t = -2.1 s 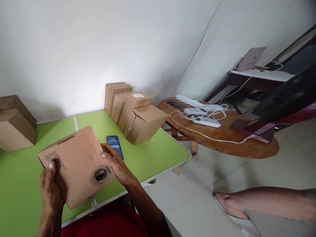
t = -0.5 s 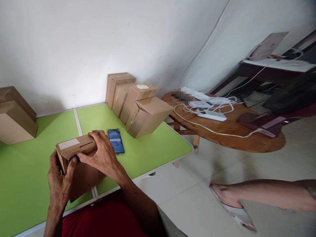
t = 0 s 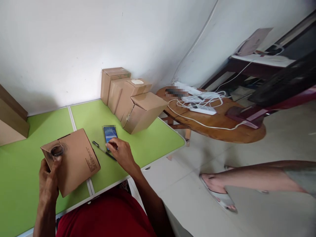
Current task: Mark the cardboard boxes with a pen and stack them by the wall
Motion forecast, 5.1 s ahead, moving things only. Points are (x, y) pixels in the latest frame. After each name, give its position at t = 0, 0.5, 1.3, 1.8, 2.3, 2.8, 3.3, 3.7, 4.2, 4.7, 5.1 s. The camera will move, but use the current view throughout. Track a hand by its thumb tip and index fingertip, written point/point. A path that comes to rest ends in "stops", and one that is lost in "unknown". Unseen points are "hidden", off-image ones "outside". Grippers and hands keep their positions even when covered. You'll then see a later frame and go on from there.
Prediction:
cardboard box with round hole and printed text: (72, 161) (77, 158) (80, 163) (81, 163) (79, 162) (73, 160) (72, 160) (75, 161) (75, 161) (73, 165) (79, 163)
pen with black grip: (103, 150) (101, 148) (88, 147) (81, 155) (89, 141) (99, 130) (96, 140) (95, 143) stops
smartphone: (111, 137) (111, 137) (111, 137) (111, 137) (111, 137) (111, 137) (111, 137) (110, 137) (109, 138) (90, 149) (65, 165)
left hand: (60, 155)/(55, 156) (64, 160)/(62, 155) (67, 166)/(64, 152) (68, 167)/(64, 153) (66, 167)/(64, 154) (58, 164)/(57, 158) (58, 164)/(57, 159) (59, 163)/(59, 158) (59, 163)/(59, 158) (60, 165)/(59, 158) (58, 167)/(59, 158)
right hand: (105, 145)/(105, 147) (110, 155)/(109, 153) (74, 150)/(75, 146) (64, 160)/(63, 159) (71, 146)/(72, 145) (94, 135)/(97, 138) (96, 145)/(98, 143) (106, 144)/(116, 138) (105, 146)/(110, 142) (91, 160)/(91, 151) (63, 180)/(64, 162)

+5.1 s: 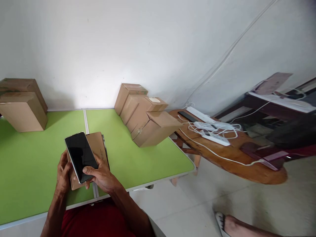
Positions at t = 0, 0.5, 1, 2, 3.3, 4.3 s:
cardboard box with round hole and printed text: (90, 160) (81, 163) (88, 159) (61, 171) (37, 133) hidden
cardboard box with torn corner: (156, 128) (156, 128) (156, 128) (156, 128) (156, 128) (161, 134)
smartphone: (81, 157) (93, 156) (127, 148) (123, 152) stops
left hand: (73, 159)/(72, 152) (75, 157)/(73, 152) (73, 156)/(72, 152) (39, 165)/(48, 162) (47, 133)/(44, 131) unknown
right hand: (81, 170)/(79, 156) (92, 166)/(89, 155) (124, 150)/(124, 150) (73, 164)/(77, 147) (78, 148)/(79, 151) (197, 135)/(172, 131)

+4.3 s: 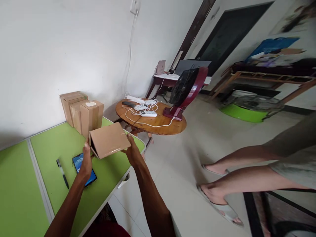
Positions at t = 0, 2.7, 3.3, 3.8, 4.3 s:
cardboard box with torn corner: (109, 140) outside outside outside outside
right hand: (128, 133)/(116, 134) (35, 188)/(27, 189) (46, 186)/(45, 195) outside/(30, 214) outside/(23, 234)

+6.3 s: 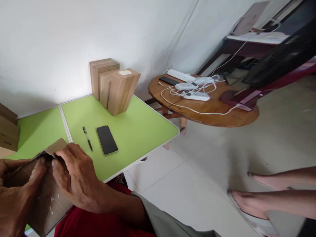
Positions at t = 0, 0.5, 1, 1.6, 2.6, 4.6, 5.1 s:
cardboard box with torn corner: (42, 191) hidden hidden (60, 189) (59, 188) (67, 183) (61, 186)
pen with black grip: (87, 138) (87, 134) (102, 133) (84, 151) (97, 138) hidden (78, 152)
right hand: (51, 164)/(50, 164) (89, 142)/(88, 140) (96, 129)/(97, 135) (52, 161)/(60, 154) (73, 150)/(78, 157) unknown

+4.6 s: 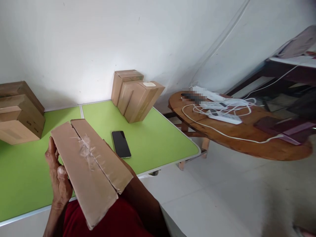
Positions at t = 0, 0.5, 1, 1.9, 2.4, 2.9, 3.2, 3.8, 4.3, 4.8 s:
cardboard box with torn corner: (90, 168) (84, 170) (78, 171) (78, 166) (76, 167) (72, 170) (69, 171) (78, 166) (79, 167) (83, 171)
smartphone: (121, 144) (121, 144) (121, 144) (118, 150) (121, 164) (97, 169) (104, 167) (122, 148) stops

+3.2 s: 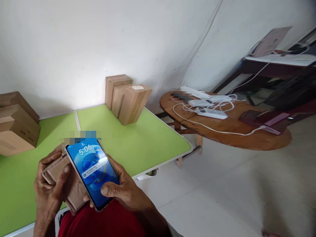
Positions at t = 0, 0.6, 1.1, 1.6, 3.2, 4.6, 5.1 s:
cardboard box with torn corner: (64, 179) (72, 173) (74, 174) (79, 176) outside hidden hidden
cardboard box with white label: (135, 104) (135, 104) (135, 104) (135, 104) (135, 104) (135, 104) (140, 121)
smartphone: (94, 171) (115, 152) (119, 152) stops
left hand: (68, 164)/(58, 157) (68, 163)/(57, 155) (69, 163)/(58, 157) (57, 178)/(54, 155) (35, 187)/outside (120, 102)/(113, 109) (139, 111)/(135, 113)
right hand: (99, 193)/(87, 160) (114, 152)/(111, 148) (120, 151)/(122, 152) (111, 154)/(112, 156) (19, 188)/(24, 158) unknown

